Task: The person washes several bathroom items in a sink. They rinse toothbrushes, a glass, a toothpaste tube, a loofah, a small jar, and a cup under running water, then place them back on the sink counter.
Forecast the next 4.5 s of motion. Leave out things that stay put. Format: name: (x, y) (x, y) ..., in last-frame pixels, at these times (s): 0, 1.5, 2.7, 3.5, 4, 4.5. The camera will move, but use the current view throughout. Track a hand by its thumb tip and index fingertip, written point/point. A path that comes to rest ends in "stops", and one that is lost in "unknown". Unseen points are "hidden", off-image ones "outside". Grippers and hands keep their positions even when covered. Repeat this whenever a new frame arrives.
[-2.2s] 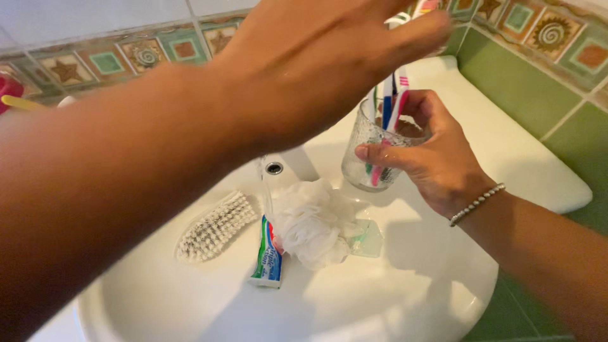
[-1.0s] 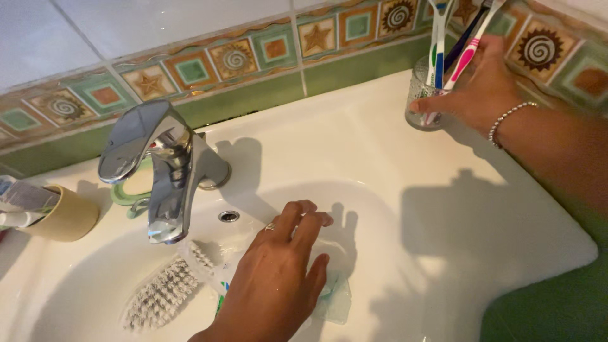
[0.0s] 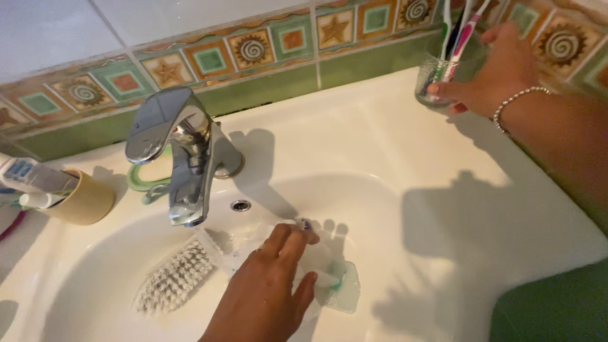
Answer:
Colgate toothpaste tube: hidden (225, 300) (246, 233) (307, 215) (336, 201) (345, 167)
white mesh loofah: (249, 245) (246, 286) (261, 290) stops
left hand: (312, 280)/(314, 238) (213, 298)/(207, 299) (202, 244)/(203, 292) (266, 257)/(286, 276) (284, 244)/(306, 282) (330, 248)/(322, 236)
right hand: (434, 89)/(485, 46) (286, 317)/(292, 305) (226, 212)/(248, 194) (292, 255)/(294, 255) (327, 228)/(327, 222) (354, 201)/(347, 186)

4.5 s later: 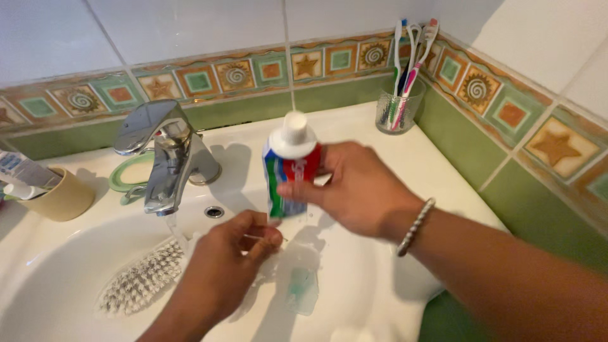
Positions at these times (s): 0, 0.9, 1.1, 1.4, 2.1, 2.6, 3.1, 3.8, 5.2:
Colgate toothpaste tube: (290, 171) (297, 218) (300, 212) (302, 210) (374, 102) (416, 77) (392, 102) stops
white mesh loofah: (197, 249) (197, 249) (197, 249) (197, 249) (197, 249) (197, 249) (214, 265) (141, 311) (206, 305)
translucent green plastic cover: (301, 290) (301, 290) (301, 290) (301, 290) (301, 290) (301, 290) (301, 290) hidden (248, 172)
left hand: (274, 240)/(272, 232) (261, 286)/(256, 264) (263, 287)/(260, 263) (265, 284)/(262, 258) (249, 284)/(243, 262) (243, 294)/(237, 275) (217, 312)/(216, 271) (109, 341)/(134, 311) (193, 272)/(205, 267)
right hand: (287, 193)/(287, 184) (293, 232)/(290, 216) (293, 228)/(295, 218) (294, 225)/(294, 217) (364, 112)/(365, 108) (416, 67)/(428, 57) (326, 160)/(327, 141) (223, 271)/(228, 275) (220, 175)/(231, 159)

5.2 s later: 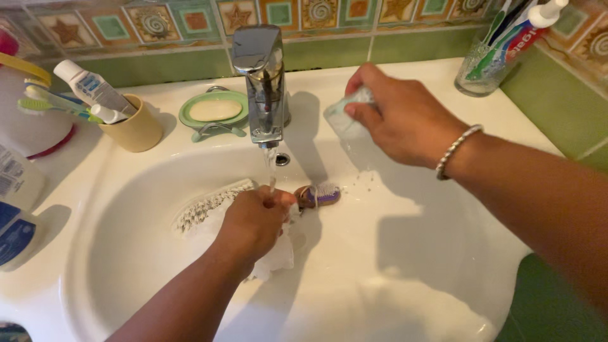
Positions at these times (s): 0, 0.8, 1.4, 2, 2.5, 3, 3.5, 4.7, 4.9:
translucent green plastic cover: (348, 112) (344, 206) (351, 121) (373, 162) (518, 19) (510, 35) (512, 61) hidden hidden
left hand: (285, 207)/(294, 205) (290, 206)/(298, 211) (285, 190)/(297, 191) (288, 190)/(295, 186) (301, 189)/(301, 184) (301, 195)/(298, 189) (292, 192)/(292, 193) (243, 199)/(254, 197) (222, 187)/(236, 185)
right hand: (344, 106)/(352, 90) (350, 207)/(327, 190) (369, 124)/(348, 98) (378, 162)/(364, 147) (507, 53)/(512, 39) (497, 45)/(501, 35) (501, 41)/(504, 35) (263, 206)/(262, 196) (254, 169)/(248, 177)

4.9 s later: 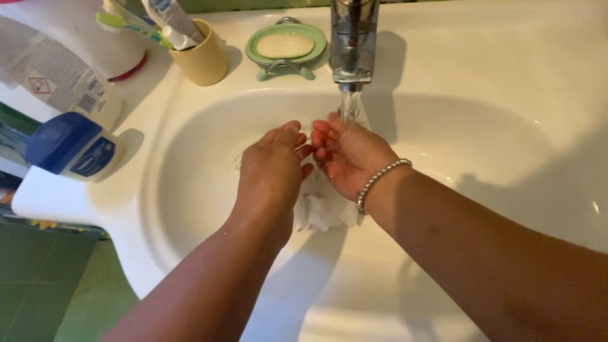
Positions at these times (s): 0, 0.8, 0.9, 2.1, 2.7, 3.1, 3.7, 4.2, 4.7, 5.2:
white mesh loofah: (321, 201) (321, 201) (321, 201) (321, 201) (321, 201) (314, 196) (249, 143) (292, 195) (311, 208) (311, 208)
small brown and purple brush: (371, 190) (371, 190) (371, 190) (371, 190) (371, 190) (371, 190) (324, 183) (322, 150) (337, 175) (376, 198)
Vaseline jar with blue lid: (74, 148) (74, 148) (74, 148) (74, 148) (74, 148) (74, 148) (74, 148) (74, 148) (69, 144) (339, 142)
left hand: (293, 128)/(305, 130) (367, 133)/(370, 139) (369, 139)/(375, 146) (338, 129)/(352, 136) (331, 127)/(333, 119) (311, 210)/(306, 174) (219, 156)/(200, 134) (268, 214)/(254, 175) (102, 166)/(53, 110) (338, 121)/(320, 130)
right hand: (324, 115)/(315, 123) outside outside (372, 146)/(356, 119) (349, 127)/(340, 132) (393, 212)/(375, 180) (317, 180)/(314, 184) (308, 161)/(327, 134) (325, 191)/(334, 158) (381, 177)/(381, 145)

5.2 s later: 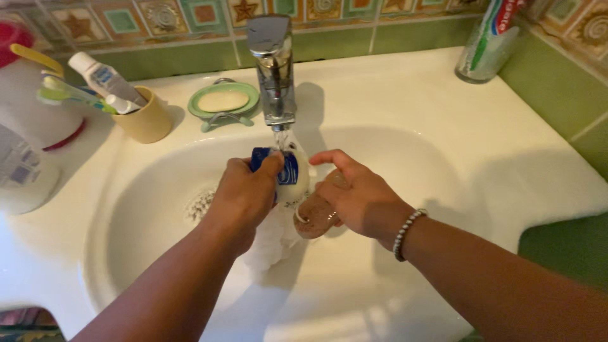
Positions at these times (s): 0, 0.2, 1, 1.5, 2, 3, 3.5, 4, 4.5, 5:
small brown and purple brush: (318, 209) (318, 218) (323, 110) (354, 131) (397, 171) (435, 188) (443, 185) (475, 199) (504, 211) (524, 212)
Vaseline jar with blue lid: (281, 169) (293, 164) (266, 188) (243, 161) (234, 153) (301, 189) (294, 193) (326, 175) (494, 126) (543, 103)
left hand: (275, 152)/(264, 162) (274, 143)/(278, 150) (275, 213)/(267, 164) (265, 179)/(240, 126) (257, 163)/(226, 118) (324, 210)/(310, 161) (324, 209)/(308, 162) (359, 186)/(340, 141) (530, 134)/(521, 86) (551, 99)/outside
right hand: (317, 190)/(314, 166) (313, 197)/(312, 144) (311, 101)/(274, 7) (335, 131)/(316, 56) (372, 177)/(373, 148) (397, 192)/(392, 172) (402, 190)/(400, 169) (430, 209)/(425, 189) (459, 225)/(454, 202) (487, 230)/(480, 205)

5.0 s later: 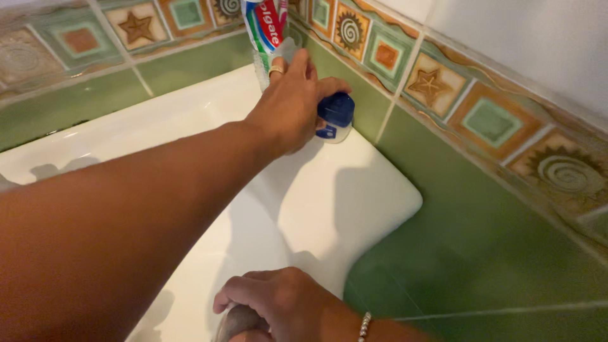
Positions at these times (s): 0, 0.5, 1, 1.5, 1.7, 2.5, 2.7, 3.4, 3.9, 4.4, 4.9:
small brown and purple brush: (241, 326) (245, 315) (239, 300) (119, 329) outside hidden outside outside outside stops
Vaseline jar with blue lid: (333, 117) (329, 101) (362, 96) stops
left hand: (312, 129)/(346, 90) (304, 98)/(345, 64) (243, 238)/(246, 225) outside outside outside outside outside outside outside outside
right hand: (233, 341)/(226, 307) (241, 330)/(230, 300) (235, 302)/(233, 271) (148, 310)/(160, 274) (82, 305)/(104, 264) outside outside (114, 333)/(139, 306) (65, 294)/(80, 286) outside/(64, 303) outside/(7, 331)

